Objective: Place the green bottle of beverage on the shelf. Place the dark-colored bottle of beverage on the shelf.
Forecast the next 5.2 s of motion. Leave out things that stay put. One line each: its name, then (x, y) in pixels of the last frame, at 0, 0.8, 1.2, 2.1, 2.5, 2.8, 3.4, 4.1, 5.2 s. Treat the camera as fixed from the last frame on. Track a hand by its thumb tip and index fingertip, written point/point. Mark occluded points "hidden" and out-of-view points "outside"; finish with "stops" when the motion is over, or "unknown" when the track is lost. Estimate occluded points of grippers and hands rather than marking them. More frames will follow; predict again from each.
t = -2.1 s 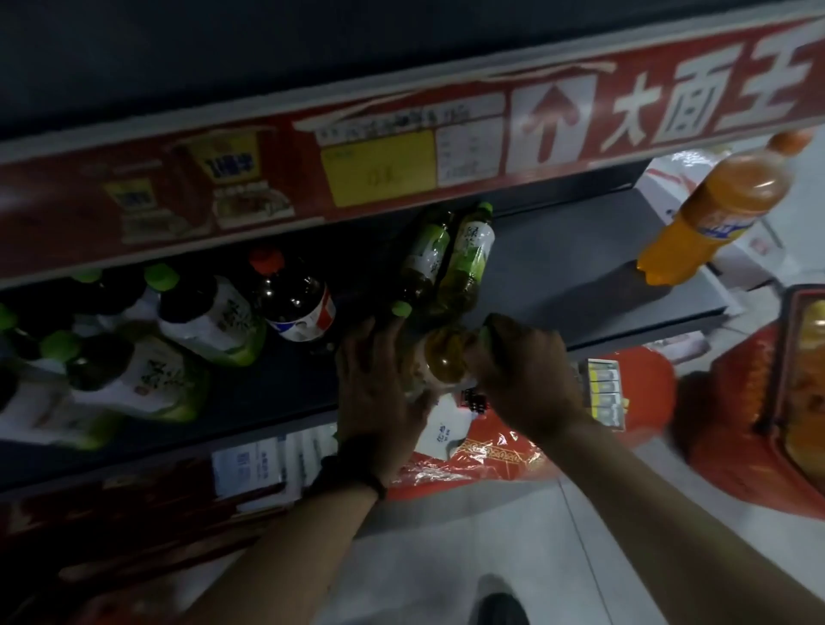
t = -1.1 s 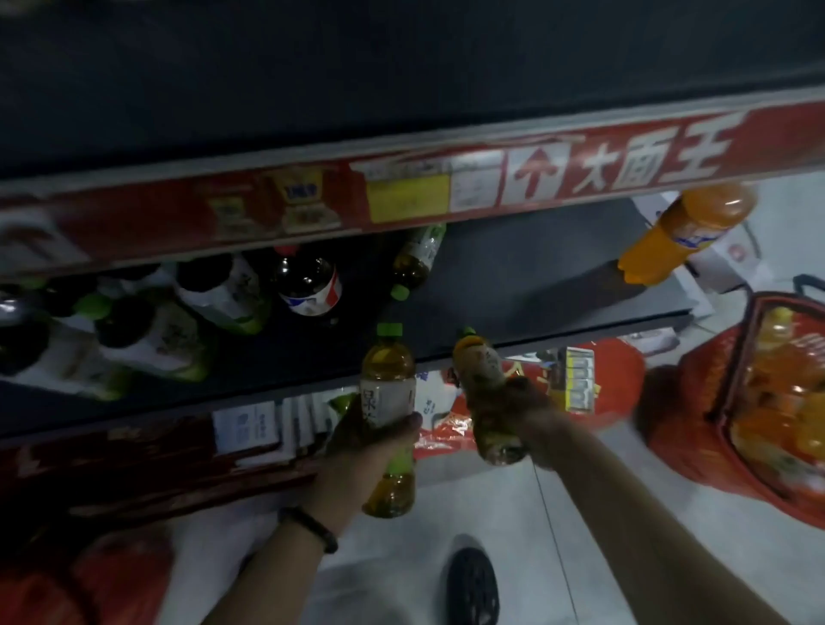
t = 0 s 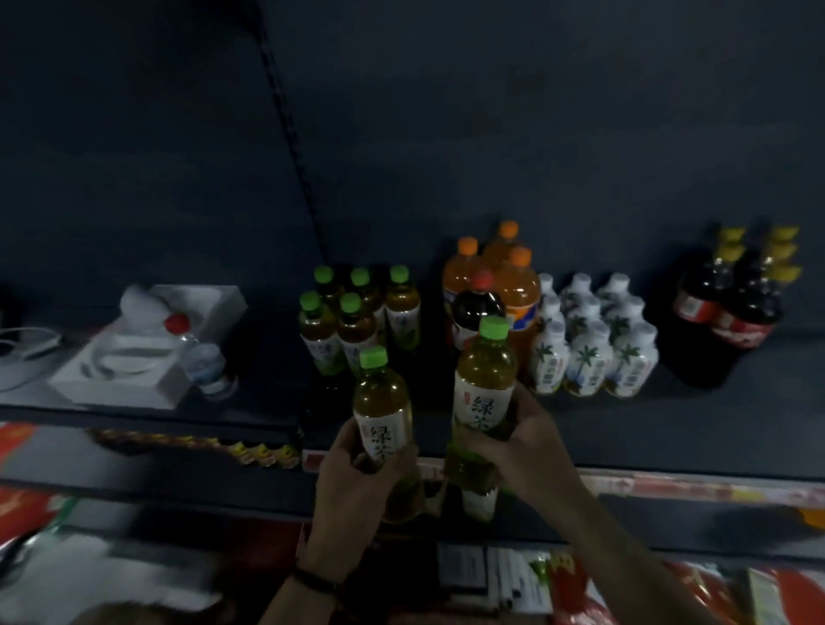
small green tea bottle: (385, 432) (349, 379) (385, 358) (431, 363) stops
small green tea bottle: (481, 406) (399, 336) stops
dark soda bottle with red cap: (476, 309) (476, 309) (476, 309) (477, 326) (487, 340) (503, 370) (574, 432) (761, 561) (628, 486)
dark soda bottle with red cap: (605, 494) (605, 494) (605, 494) (605, 494) (605, 494) (605, 494) (605, 494) (605, 494) (591, 483)
left hand: (414, 453)/(391, 417) (375, 401)/(346, 372) (404, 385)/(378, 348) (448, 396)/(419, 391) (454, 414)/(438, 401) (498, 421)/(466, 384) (593, 500)/(595, 444) (747, 584)/(783, 603) (609, 507)/(576, 478)
right hand: (458, 435)/(475, 386) (400, 363)/(397, 360) (404, 292)/(403, 309) (450, 334)/(508, 298) (462, 345)/(507, 323) (478, 380)/(517, 340) (599, 430)/(578, 408) (758, 607)/(756, 534) (620, 513)/(636, 475)

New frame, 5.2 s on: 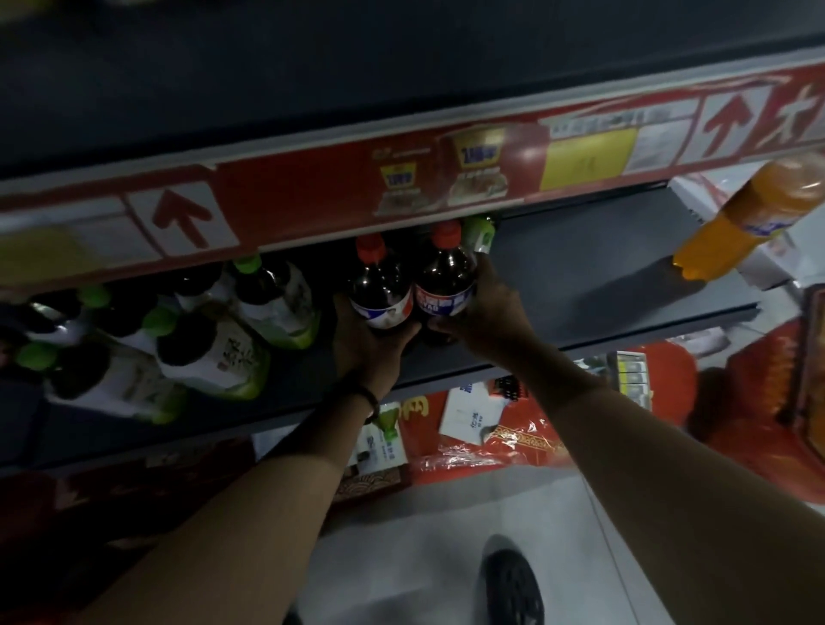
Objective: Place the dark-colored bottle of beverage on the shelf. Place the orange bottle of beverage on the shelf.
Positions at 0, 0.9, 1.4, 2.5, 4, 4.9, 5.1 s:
dark soda bottle with red cap: (445, 283) (451, 286) (454, 289) stops
dark soda bottle with red cap: (382, 294) (389, 301) (390, 304) stops
left hand: (421, 324)/(371, 294) (419, 335)/(360, 299) (417, 338)/(356, 306) (380, 496)/(349, 511) unknown
right hand: (431, 327)/(455, 263) (435, 327)/(460, 274) (438, 335)/(462, 283) (432, 382)/(423, 355) unknown

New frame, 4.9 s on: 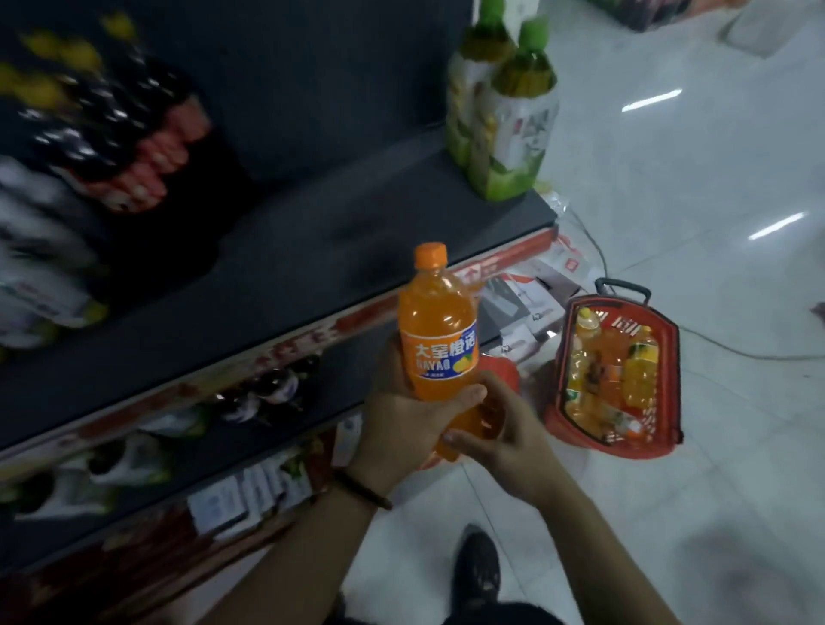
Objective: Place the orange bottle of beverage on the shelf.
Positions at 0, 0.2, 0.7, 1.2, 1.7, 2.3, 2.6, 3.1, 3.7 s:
orange soda bottle: (441, 350) (436, 333) (431, 312) (429, 301) (430, 302) (432, 316) stops
right hand: (450, 434)/(458, 378) (460, 407)/(465, 366) (463, 322)/(478, 291) (457, 312)/(470, 275) (457, 314)/(469, 284) (405, 383)/(398, 375) (183, 395)/(188, 397) outside outside

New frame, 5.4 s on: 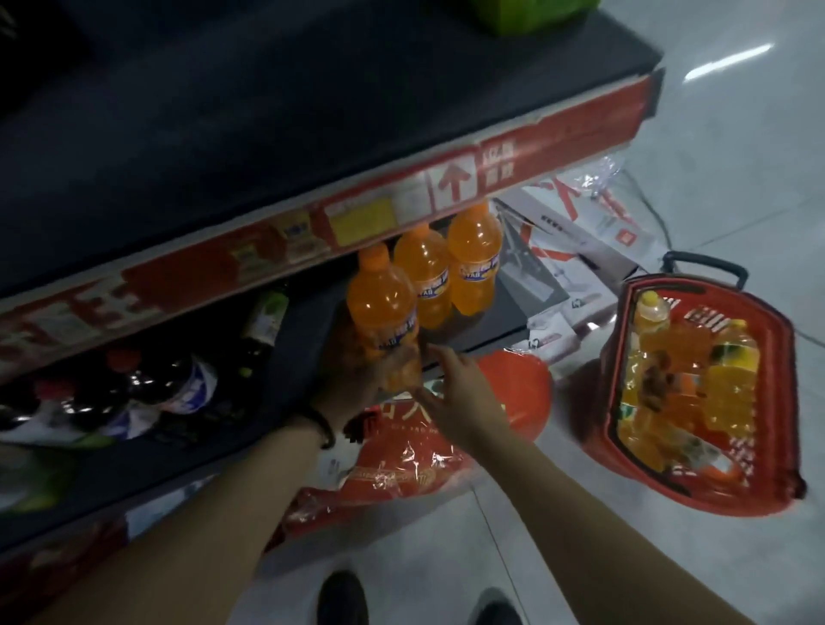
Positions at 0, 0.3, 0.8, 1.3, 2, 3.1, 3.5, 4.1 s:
orange soda bottle: (385, 322) (373, 292) (373, 287) (359, 301) stops
left hand: (422, 350)/(403, 309) (404, 320)/(376, 288) (400, 318)/(376, 288) (266, 448)/(287, 444) unknown
right hand: (409, 386)/(427, 343) (412, 369)/(418, 337) (413, 368)/(416, 338) (324, 441)/(321, 429) unknown

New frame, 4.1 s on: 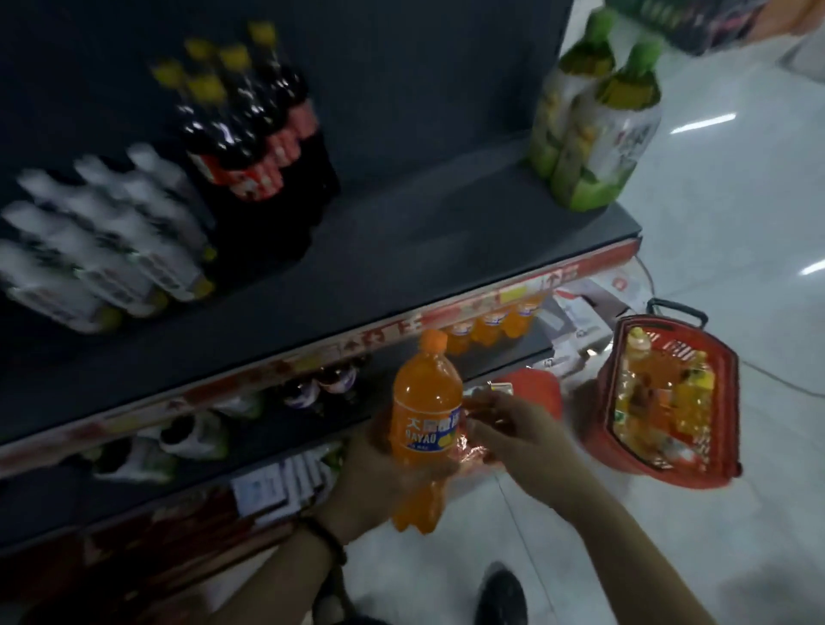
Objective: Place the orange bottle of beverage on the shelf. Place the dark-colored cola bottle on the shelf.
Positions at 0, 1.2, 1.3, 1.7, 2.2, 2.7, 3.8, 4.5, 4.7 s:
small green tea bottle: (367, 338) (367, 338) (367, 338) (367, 338) (367, 338) (381, 337) (212, 423) outside outside
orange soda bottle: (425, 432) (427, 326) (426, 325) (426, 327) (426, 327) (426, 327) hidden hidden hidden
left hand: (462, 471)/(440, 410) (448, 348)/(422, 321) (445, 349)/(419, 325) (421, 370)/(405, 350) (389, 421)/(378, 383) (374, 427)/(370, 396) (267, 476)/(232, 437) outside outside
right hand: (471, 420)/(460, 407) (458, 344)/(473, 335) (459, 345)/(474, 338) (447, 366)/(450, 356) (377, 372)/(379, 345) (380, 382)/(376, 351) (104, 369)/(134, 378) outside outside

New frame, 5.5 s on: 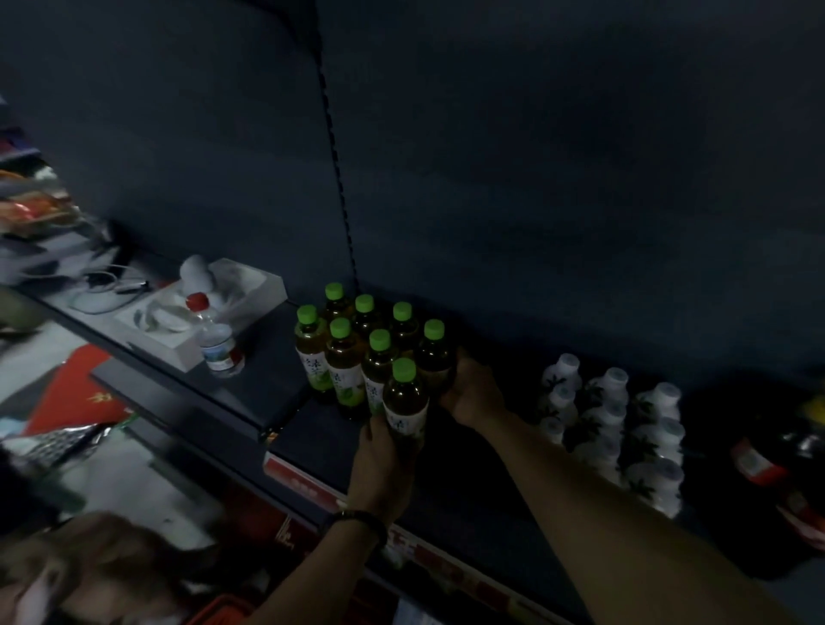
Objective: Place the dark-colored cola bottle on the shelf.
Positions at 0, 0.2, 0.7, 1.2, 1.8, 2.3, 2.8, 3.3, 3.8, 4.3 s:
cola bottle with yellow cap: (822, 520) (822, 520) (822, 520) (822, 520) (822, 520) outside (807, 567) (645, 565) (591, 601) (332, 599)
left hand: (419, 437)/(395, 411) (426, 432)/(398, 397) (423, 428)/(397, 410) (424, 443)/(403, 425) (719, 595)/(715, 581) (790, 599)/(761, 539) outside/(788, 588) outside/(681, 585) outside/(618, 620) outside/(333, 624)
right hand: (425, 384)/(442, 358) (426, 399)/(435, 363) (441, 387)/(444, 375) (476, 407)/(472, 400) outside outside outside outside outside (396, 602)/(407, 558)

